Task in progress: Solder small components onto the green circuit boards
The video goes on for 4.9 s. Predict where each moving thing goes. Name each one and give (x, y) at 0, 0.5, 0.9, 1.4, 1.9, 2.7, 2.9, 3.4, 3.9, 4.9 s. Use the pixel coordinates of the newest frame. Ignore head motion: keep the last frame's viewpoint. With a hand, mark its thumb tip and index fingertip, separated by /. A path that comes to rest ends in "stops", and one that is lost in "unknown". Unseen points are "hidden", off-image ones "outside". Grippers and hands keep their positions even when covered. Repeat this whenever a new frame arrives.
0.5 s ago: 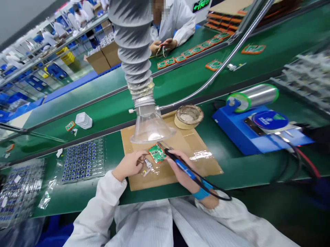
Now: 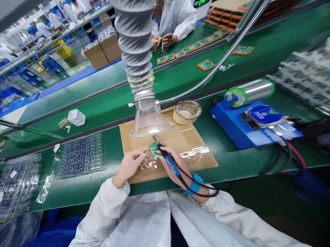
blue soldering iron: (171, 163) (171, 159) (172, 159) (173, 160) (173, 159) (172, 156) (172, 159) (171, 161) (192, 163) (184, 166)
left hand: (149, 154)/(149, 159) (156, 161)/(156, 163) (155, 159)/(154, 160) (154, 160)/(154, 162) (154, 160)/(154, 160) (152, 157)/(153, 158) (153, 158)/(153, 160) (152, 158)/(152, 161) (149, 152)/(149, 155) (149, 152)/(150, 156)
right hand: (159, 157)/(159, 149) (155, 156)/(158, 150) (155, 156)/(159, 150) (156, 157)/(159, 150) (155, 156)/(160, 149) (155, 155)/(159, 148) (155, 155)/(159, 149) (157, 154)/(159, 150) (175, 158)/(175, 155) (169, 160)/(170, 159)

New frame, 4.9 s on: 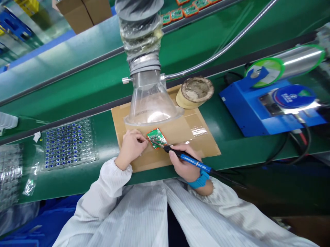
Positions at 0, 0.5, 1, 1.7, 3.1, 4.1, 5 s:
blue soldering iron: (187, 158) (187, 158) (191, 159) (204, 149) (202, 149) (162, 156) (171, 157)
green circuit board with orange rim: (156, 139) (157, 138) (158, 138) (159, 136) (2, 111) stops
green circuit board with orange rim: (239, 10) (239, 10) (239, 10) (239, 10) (126, 122) (146, 152) (147, 152)
left hand: (146, 141)/(147, 145) (146, 141)/(147, 145) (146, 141)/(147, 145) (143, 142)/(142, 144) (124, 129)/(117, 132) (74, 133)/(74, 135) (153, 156)/(151, 156)
right hand: (170, 151)/(170, 150) (170, 151)/(170, 150) (173, 151)/(174, 150) (187, 141)/(188, 141) (186, 141)/(186, 141) (154, 152)/(153, 141) (152, 154)/(156, 144)

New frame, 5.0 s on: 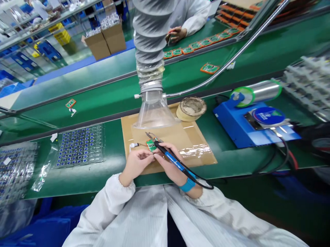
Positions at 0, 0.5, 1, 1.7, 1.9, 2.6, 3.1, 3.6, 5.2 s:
blue soldering iron: (171, 157) (173, 156) (180, 156) (181, 160) (180, 161) (180, 162) (187, 159) (196, 156) (202, 153)
green circuit board with orange rim: (152, 145) (152, 145) (155, 146) (156, 147) (156, 147) (156, 148) (156, 148) (156, 149) (87, 103)
green circuit board with orange rim: (210, 69) (210, 69) (210, 69) (210, 69) (210, 69) (210, 69) (210, 69) hidden (145, 101)
left hand: (156, 156)/(154, 158) (153, 154)/(153, 156) (145, 149)/(146, 152) (145, 149)/(145, 152) (145, 148)/(145, 152) (145, 148)/(145, 152) (145, 149)/(145, 152) (146, 150)/(145, 152) (130, 112)/(126, 116)
right hand: (155, 154)/(159, 146) (156, 152)/(160, 146) (164, 148)/(167, 143) (167, 155)/(167, 153) (166, 156)/(166, 155) (166, 157)/(166, 156) (173, 155)/(173, 153) (181, 150)/(181, 149) (186, 145)/(185, 145)

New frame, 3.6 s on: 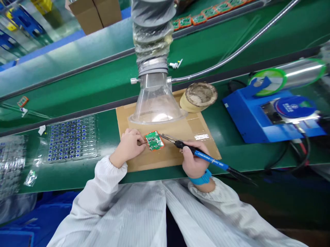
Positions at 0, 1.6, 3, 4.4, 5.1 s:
blue soldering iron: (200, 154) (207, 151) (167, 155) (183, 153) (184, 158)
green circuit board with orange rim: (154, 141) (36, 99) stops
green circuit board with orange rim: hidden (137, 94) (157, 150) (163, 147) (157, 141)
left hand: (143, 144)/(142, 147) (125, 102)/(121, 107) (101, 132)/(100, 133) (143, 143)/(143, 147) (143, 142)/(142, 147)
right hand: (183, 146)/(183, 145) (189, 141)/(187, 141) (158, 148)/(157, 139) (167, 144)/(169, 138) (167, 150)/(167, 150)

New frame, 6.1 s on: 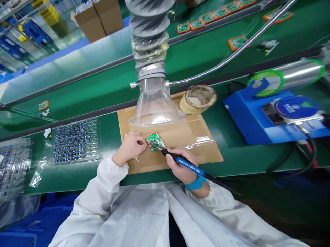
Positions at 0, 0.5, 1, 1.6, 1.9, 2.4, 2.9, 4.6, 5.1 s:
blue soldering iron: (184, 163) (184, 163) (196, 158) (214, 141) (197, 155) (188, 157) (182, 158) (171, 152) (172, 149)
green circuit board with orange rim: (155, 142) (156, 142) (155, 142) (132, 145) (39, 106) stops
green circuit board with orange rim: (238, 43) (238, 43) (238, 43) (238, 43) (238, 43) (238, 43) (238, 43) (238, 43) (201, 89)
small blue component: hidden hidden hidden hidden hidden hidden (106, 136) (152, 152) (152, 152)
left hand: (144, 144)/(143, 149) (144, 144)/(142, 149) (144, 144)/(142, 149) (130, 132)/(126, 134) (95, 121)/(95, 116) (82, 139)/(83, 138) (96, 138)/(97, 138) (140, 137)/(139, 140) unknown
right hand: (167, 154)/(167, 154) (168, 154)/(168, 154) (179, 150)/(178, 150) (200, 130)/(207, 120) (182, 147)/(186, 139) (175, 149)/(177, 141) (169, 151)/(171, 145) (159, 145)/(159, 139) (162, 142)/(161, 138)

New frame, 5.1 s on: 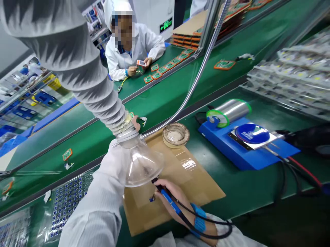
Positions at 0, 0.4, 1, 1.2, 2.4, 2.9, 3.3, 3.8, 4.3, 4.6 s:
blue soldering iron: (169, 198) (171, 200) (173, 209) (168, 211) (186, 216) (187, 217) (187, 217) (186, 217) (185, 219) (183, 219)
green circuit board with orange rim: (131, 169) (132, 192) (135, 233) (131, 234) (140, 209) stops
right hand: (157, 191)/(155, 186) (157, 192)/(155, 187) (157, 203)/(158, 196) (153, 204)/(153, 197) (170, 206)/(169, 205) (170, 207)/(170, 206) (170, 207)/(169, 206) (170, 207)/(169, 206) (169, 207)/(168, 207) (167, 208)/(167, 208)

